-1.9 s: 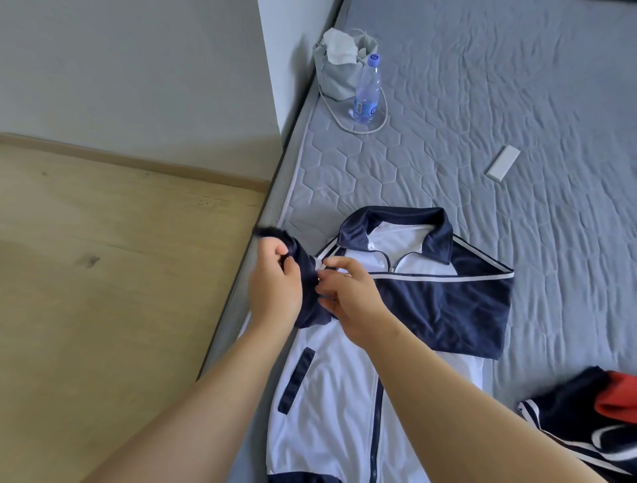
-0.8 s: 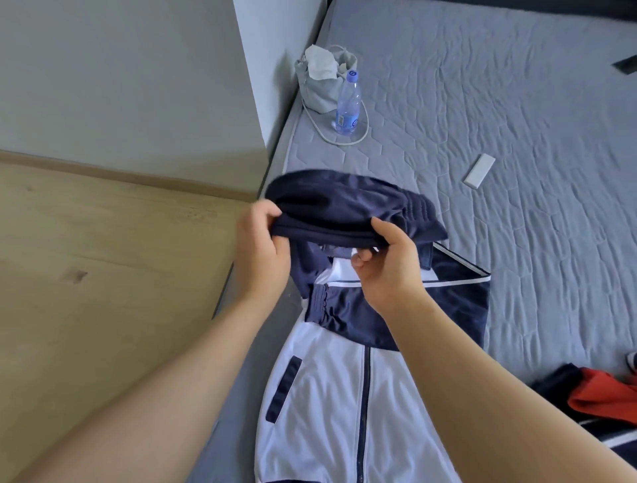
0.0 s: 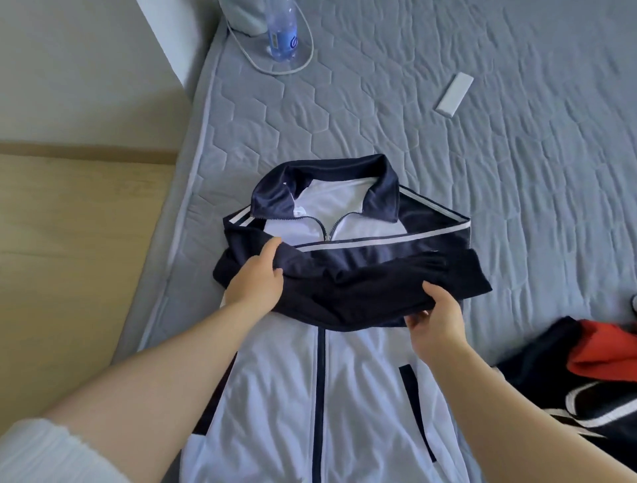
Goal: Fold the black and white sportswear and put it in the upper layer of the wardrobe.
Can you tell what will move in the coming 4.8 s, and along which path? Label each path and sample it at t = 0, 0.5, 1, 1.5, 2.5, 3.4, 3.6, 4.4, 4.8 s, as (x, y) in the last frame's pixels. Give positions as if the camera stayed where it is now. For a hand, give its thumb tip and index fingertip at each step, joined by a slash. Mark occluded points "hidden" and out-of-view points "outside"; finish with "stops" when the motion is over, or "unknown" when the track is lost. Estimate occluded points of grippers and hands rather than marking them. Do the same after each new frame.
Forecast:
navy and white track jacket: (333, 319) (339, 310) (329, 322) (322, 318) (322, 322) (328, 309) (327, 310) (325, 333) (324, 340)
left hand: (273, 264)/(275, 236) (271, 248)/(277, 249) (234, 300)/(232, 268) (204, 263)/(203, 250) (262, 277)/(267, 263) (288, 195)/(293, 185) (307, 201)/(295, 183) outside/(300, 445) outside/(290, 456)
right hand: (415, 283)/(420, 277) (467, 275)/(468, 280) (402, 326)/(416, 299) (337, 312)/(338, 279) (337, 332)/(335, 303) (335, 328)/(344, 292) (334, 329)/(342, 291) (322, 476)/(323, 424) outside/(328, 461)

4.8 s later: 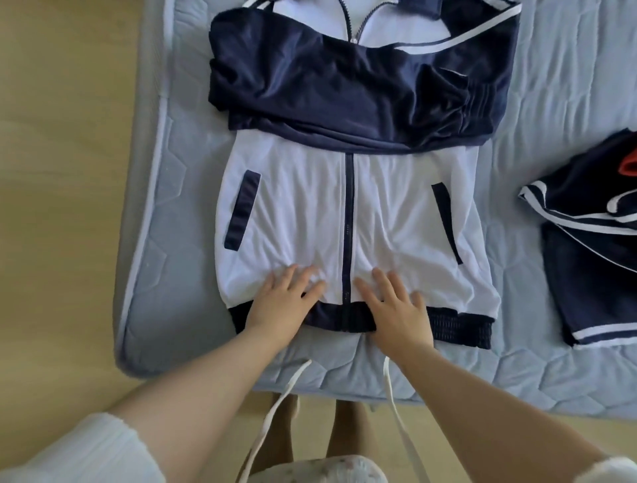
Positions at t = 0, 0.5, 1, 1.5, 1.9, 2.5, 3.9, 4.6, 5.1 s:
navy and white track jacket: (353, 159) (352, 165) (363, 209) (387, 110) (367, 136) (358, 145) (384, 218) (387, 216) (395, 231)
left hand: (292, 302)/(321, 270) (268, 306)/(279, 304) (234, 268)/(249, 276) outside (252, 181)/(233, 144) (224, 210)/(219, 216) (315, 149)/(309, 137) (343, 165)/(321, 132) (348, 221)/(336, 199)
right hand: (376, 321)/(358, 272) (408, 324)/(386, 324) (427, 310)/(407, 302) (499, 24)/outside (435, 206)/(434, 191) (461, 255)/(465, 255) (417, 276)/(433, 279) (411, 261)/(419, 269) (415, 294)/(418, 285)

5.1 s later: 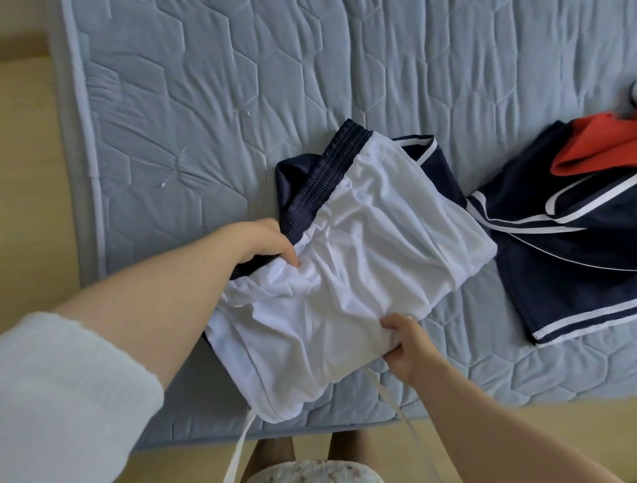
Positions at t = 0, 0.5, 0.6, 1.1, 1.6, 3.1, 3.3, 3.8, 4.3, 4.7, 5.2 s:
navy and white track jacket: (348, 264) (324, 203) (326, 139) (301, 279) (303, 277) (308, 284) (311, 278) (298, 269) (297, 279) (226, 305) hidden
left hand: (299, 266)/(288, 241) (238, 163)/(231, 143) (211, 121)/(192, 88) (232, 351)/(225, 344) (227, 280)/(192, 276) (288, 226)/(281, 226) (298, 208)/(281, 221) (222, 206)/(223, 203) (238, 287)/(214, 278) (134, 312)/(131, 319) unknown
right hand: (377, 323)/(381, 310) (457, 213)/(446, 194) (482, 157)/(482, 142) (385, 311)/(390, 312) (365, 266)/(376, 256) (374, 259)/(372, 250) (376, 236)/(378, 234) (378, 226)/(376, 231) (351, 244)/(365, 261) (307, 229)/(318, 264) unknown

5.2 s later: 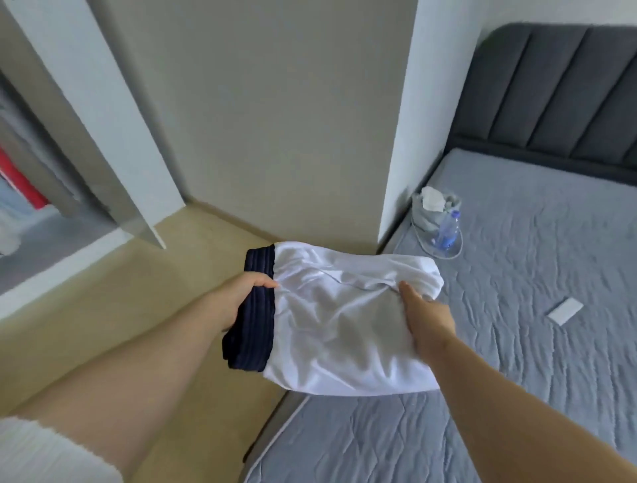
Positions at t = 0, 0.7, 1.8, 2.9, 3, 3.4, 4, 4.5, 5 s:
navy and white track jacket: (336, 319) outside outside outside outside outside outside outside outside
left hand: (281, 288)/(274, 297) outside outside outside outside outside outside outside outside
right hand: (406, 279)/(406, 298) (12, 123)/(67, 142) outside outside outside outside outside outside outside

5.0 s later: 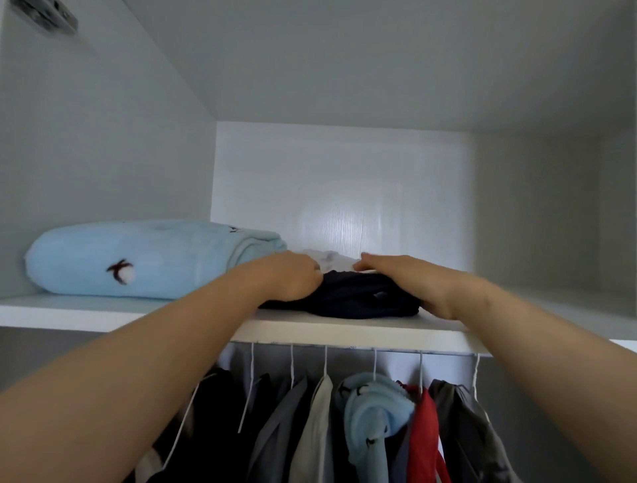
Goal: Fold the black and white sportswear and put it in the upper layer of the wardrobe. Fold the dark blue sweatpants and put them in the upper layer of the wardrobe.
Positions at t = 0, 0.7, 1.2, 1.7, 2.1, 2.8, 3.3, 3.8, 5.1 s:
navy and white track jacket: (346, 289) (345, 290) (288, 318) hidden hidden hidden hidden hidden hidden
left hand: (312, 267)/(311, 283) (332, 267)/(318, 271) (407, 314)/(418, 292) unknown
right hand: (356, 255)/(346, 273) (357, 273)/(353, 294) (503, 372)/(482, 345) unknown

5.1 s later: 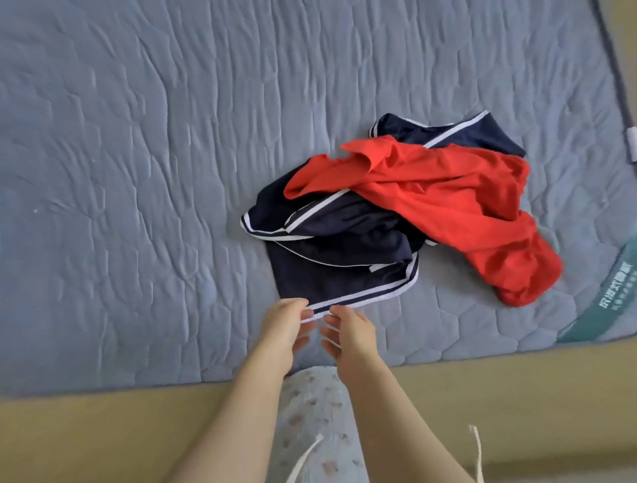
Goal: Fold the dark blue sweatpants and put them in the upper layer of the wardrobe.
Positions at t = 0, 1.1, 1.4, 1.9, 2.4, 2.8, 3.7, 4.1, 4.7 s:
dark blue sweatpants with white stripes: (343, 239) (318, 231) (278, 195) hidden outside outside (26, 122) outside (174, 175)
left hand: (304, 301)/(308, 301) (259, 262)/(259, 261) unknown
right hand: (333, 311)/(329, 312) (342, 298)/(374, 267) (253, 234)/(239, 226) unknown

